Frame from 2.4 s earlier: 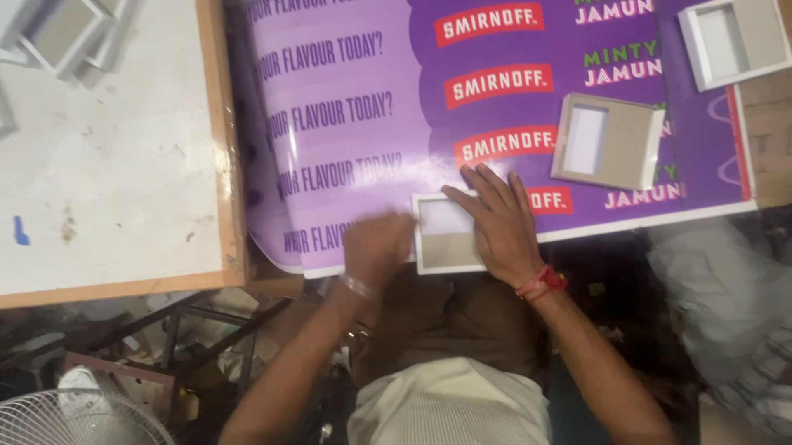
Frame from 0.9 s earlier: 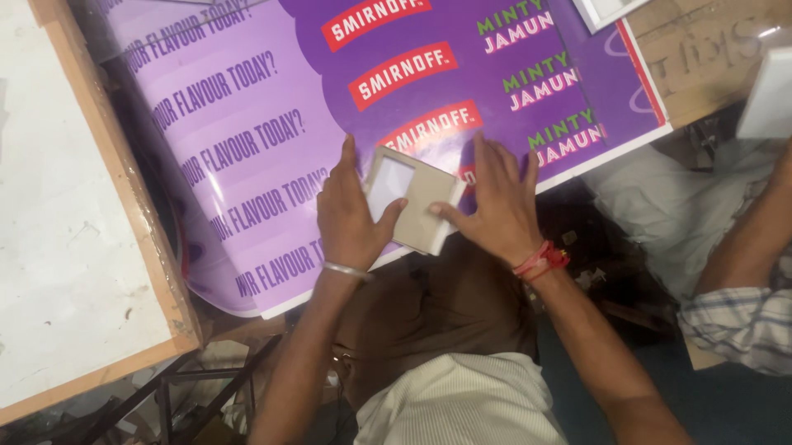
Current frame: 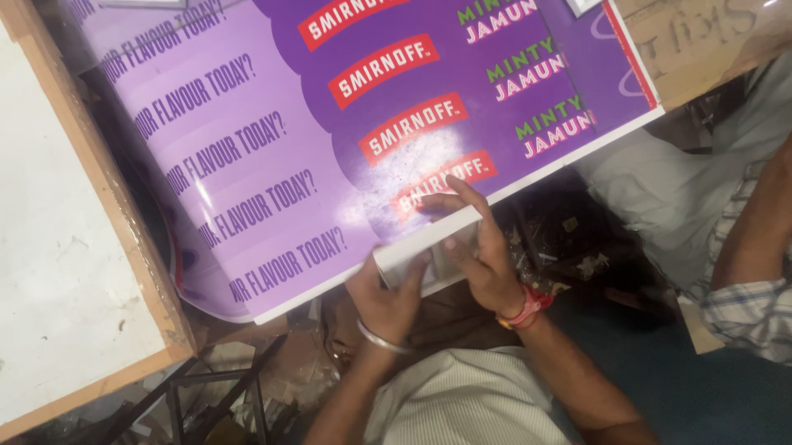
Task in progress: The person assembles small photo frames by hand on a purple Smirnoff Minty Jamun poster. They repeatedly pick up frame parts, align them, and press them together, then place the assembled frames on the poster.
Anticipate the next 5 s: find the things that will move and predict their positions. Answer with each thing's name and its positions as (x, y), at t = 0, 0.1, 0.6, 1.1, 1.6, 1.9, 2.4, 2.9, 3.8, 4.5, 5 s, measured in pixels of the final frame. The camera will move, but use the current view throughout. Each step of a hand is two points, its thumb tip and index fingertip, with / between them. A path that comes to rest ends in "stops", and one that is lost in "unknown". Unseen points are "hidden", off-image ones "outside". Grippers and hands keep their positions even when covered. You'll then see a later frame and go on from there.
beige cardboard photo frame with window: (428, 252) (428, 249) (391, 206) (417, 190) (416, 195) (415, 203) (420, 203) (400, 205) (398, 206) (391, 213) (395, 220)
left hand: (424, 253)/(410, 245) (424, 256)/(410, 248) (368, 199)/(322, 162) (396, 217)/(368, 178) (434, 234)/(370, 196) (449, 247)/(378, 203) (465, 243)/(397, 171) (414, 267)/(363, 244) (384, 213)/(355, 160) (395, 234)/(338, 207) (363, 205)/(357, 153)
right hand: (446, 241)/(449, 181) (443, 238)/(448, 181) (467, 220)/(486, 169) (460, 190)/(408, 138) (452, 196)/(380, 165) (429, 188)/(386, 161) (458, 223)/(401, 178) (411, 250)/(409, 154) (426, 249)/(366, 170) (406, 246)/(385, 172) (444, 268)/(396, 181)

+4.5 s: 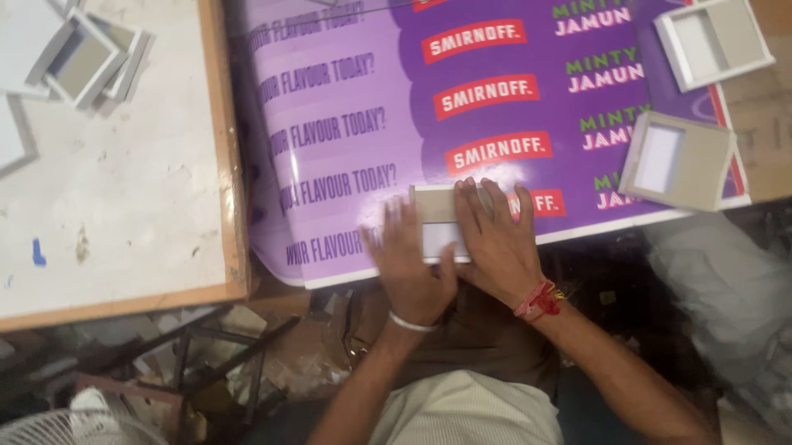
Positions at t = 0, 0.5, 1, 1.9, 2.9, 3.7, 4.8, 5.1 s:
left hand: (453, 241)/(412, 200) (430, 209)/(442, 159) (446, 232)/(421, 184) (455, 248)/(425, 204) (454, 239)/(428, 186) (456, 276)/(438, 189) (478, 259)/(479, 194) (480, 257)/(484, 192)
right hand: (457, 258)/(461, 184) (488, 289)/(469, 193) (493, 275)/(462, 186) (456, 258)/(485, 177) (464, 272)/(459, 193) (452, 275)/(464, 199) (658, 112)/(690, 75) (644, 184)/(672, 158)

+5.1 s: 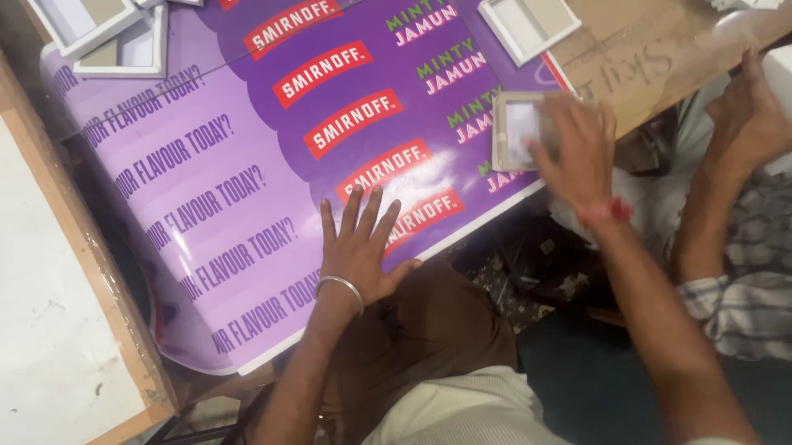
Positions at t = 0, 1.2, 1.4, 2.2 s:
beige cardboard photo frame with window and white flap: (535, 130) (431, 227) (422, 248) (346, 251)
left hand: (416, 261)/(393, 201) (421, 205)/(396, 139) (408, 223)/(389, 155) (370, 247)/(342, 248)
right hand: (521, 141)/(533, 110) (449, 230)/(486, 180) (436, 241)/(448, 189) (392, 233)/(358, 221)

